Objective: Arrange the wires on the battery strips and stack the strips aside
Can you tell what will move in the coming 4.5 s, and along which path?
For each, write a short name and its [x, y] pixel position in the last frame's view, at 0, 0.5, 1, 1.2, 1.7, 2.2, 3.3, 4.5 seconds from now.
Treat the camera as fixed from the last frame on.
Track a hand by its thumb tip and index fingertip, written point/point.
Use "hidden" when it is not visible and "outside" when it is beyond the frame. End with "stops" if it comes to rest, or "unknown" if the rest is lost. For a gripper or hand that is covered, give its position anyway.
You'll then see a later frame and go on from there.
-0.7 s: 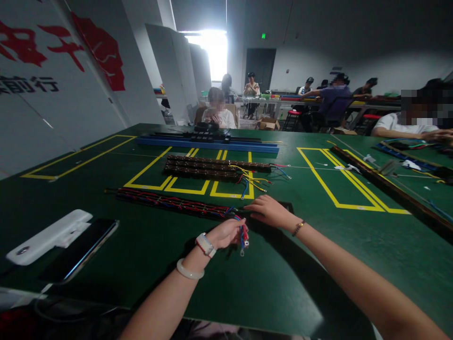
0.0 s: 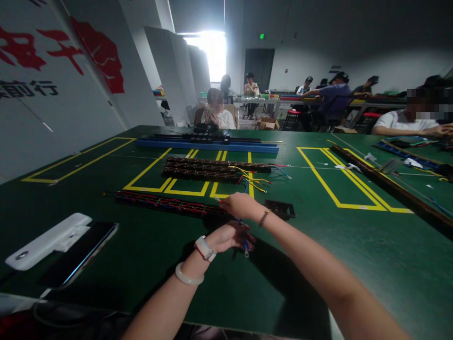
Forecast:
left hand: [248, 227]/[251, 232] [247, 223]/[250, 229] [245, 221]/[239, 231] [242, 226]/[234, 235] [236, 224]/[241, 232] [244, 231]/[248, 236] [247, 223]/[254, 225] [249, 226]/[252, 229]
right hand: [221, 206]/[229, 210] [227, 213]/[227, 209] [251, 218]/[243, 211] [251, 219]/[243, 211] [250, 219]/[240, 207] [241, 209]/[241, 211] [260, 229]/[254, 219] [261, 204]/[253, 205]

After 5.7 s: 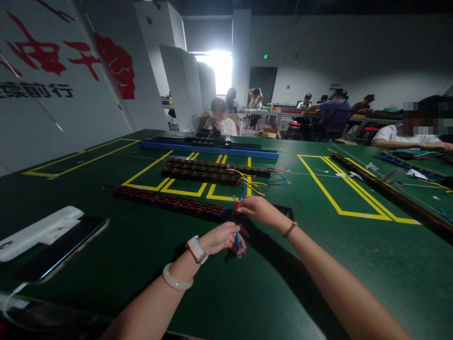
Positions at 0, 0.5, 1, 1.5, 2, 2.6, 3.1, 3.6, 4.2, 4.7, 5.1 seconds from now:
left hand: [243, 226]/[247, 234] [242, 224]/[246, 235] [240, 223]/[236, 232] [239, 225]/[231, 237] [241, 229]/[237, 236] [240, 227]/[240, 233] [246, 227]/[249, 234] [246, 225]/[251, 228] [241, 223]/[237, 232] [242, 224]/[241, 234] [239, 221]/[243, 231]
right hand: [237, 211]/[237, 213] [215, 209]/[221, 210] [246, 218]/[242, 211] [243, 219]/[239, 209] [240, 208]/[239, 209] [253, 231]/[249, 213] [250, 234]/[249, 226] [249, 228]/[248, 222] [253, 207]/[251, 208] [251, 218]/[245, 214] [246, 228]/[243, 225]

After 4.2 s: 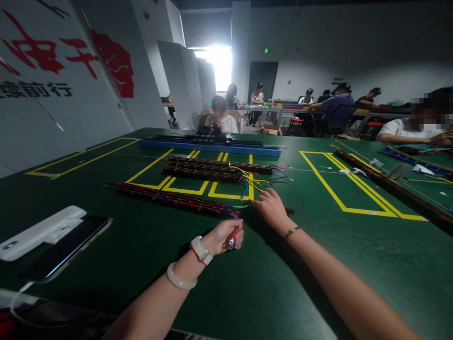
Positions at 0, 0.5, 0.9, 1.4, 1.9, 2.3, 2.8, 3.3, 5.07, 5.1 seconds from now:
black strip with red wiring along its length: [183, 202] [184, 202] [183, 203] [183, 201] [184, 202] [186, 202] [183, 202] [186, 202] [202, 183] [202, 183]
left hand: [243, 221]/[239, 230] [244, 222]/[243, 232] [241, 219]/[246, 229] [242, 221]/[248, 226] [248, 224]/[247, 230] [241, 227]/[233, 236] [220, 201]/[222, 202] [224, 206]/[227, 207] [220, 200]/[222, 197] [220, 200]/[221, 198]
right hand: [256, 205]/[253, 206] [253, 216]/[247, 212] [249, 226]/[245, 223] [209, 202]/[213, 207] [244, 204]/[239, 205] [245, 213]/[242, 213] [231, 222]/[226, 204] [262, 217]/[255, 207] unknown

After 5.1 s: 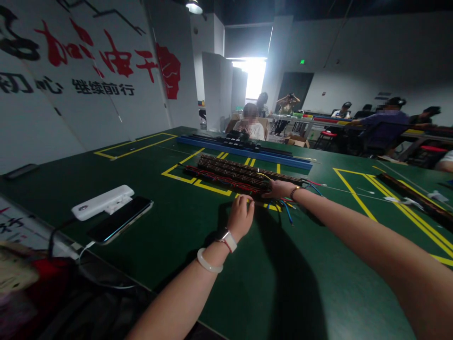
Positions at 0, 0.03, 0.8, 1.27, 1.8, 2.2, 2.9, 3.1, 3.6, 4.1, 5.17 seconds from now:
black strip with red wiring along its length: [230, 184] [230, 184] [233, 180] [234, 181] [254, 195] [306, 218] [405, 253] [395, 242] stops
black strip with yellow and blue leads: [228, 177] [228, 177] [229, 176] [230, 176] [249, 186] [299, 205] [392, 236] [398, 237] [398, 237] [413, 238] [450, 212]
black strip with yellow and blue leads: [230, 171] [230, 171] [231, 171] [232, 170] [254, 180] [308, 201] [419, 236] [423, 238] stops
long black strip with red and blue leads: [247, 170] [247, 170] [249, 171] [250, 171] [278, 186] [341, 222] outside outside stops
left hand: [251, 204]/[253, 202] [251, 205]/[252, 202] [238, 195]/[228, 184] [241, 192]/[228, 183] [256, 208]/[247, 193] [304, 234]/[292, 211] [362, 250]/[357, 231] [315, 234]/[320, 222] [255, 216]/[260, 213] [247, 219]/[252, 218] [246, 219]/[252, 220]

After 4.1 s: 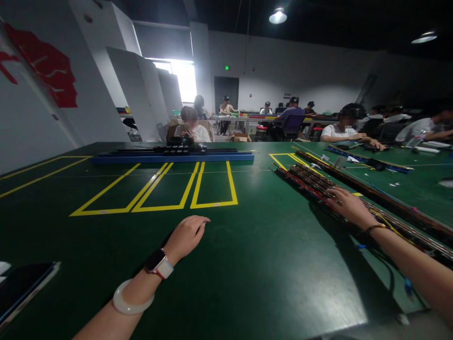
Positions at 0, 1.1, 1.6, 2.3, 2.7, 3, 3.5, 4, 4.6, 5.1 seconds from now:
black strip with yellow and blue leads: [319, 189] [328, 166] [215, 197] [160, 231] [165, 229] [166, 229] [164, 227] [164, 228] [160, 227] [167, 219]
left hand: [205, 225]/[211, 221] [205, 225]/[212, 223] [206, 226]/[215, 214] [198, 222]/[201, 212] [211, 232]/[215, 220] [210, 231]/[214, 222] [205, 228]/[209, 222] [203, 226]/[207, 220] [202, 225]/[208, 219] [209, 228]/[213, 222]
right hand: [329, 200]/[327, 193] [344, 173]/[348, 170] [242, 203]/[241, 197] [221, 202]/[219, 198] [235, 237]/[242, 226] [241, 235]/[242, 230] [241, 233]/[239, 232] [239, 241]/[234, 237] [239, 229]/[239, 234] [237, 230]/[233, 233]

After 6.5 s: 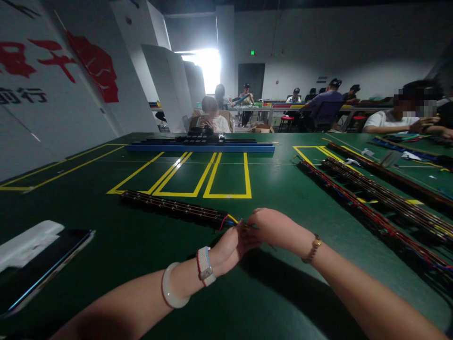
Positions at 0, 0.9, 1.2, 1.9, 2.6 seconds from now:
right hand: [250, 229]/[252, 232] [254, 227]/[255, 233] [253, 225]/[251, 229] [255, 205]/[254, 206] [254, 209]/[254, 210]

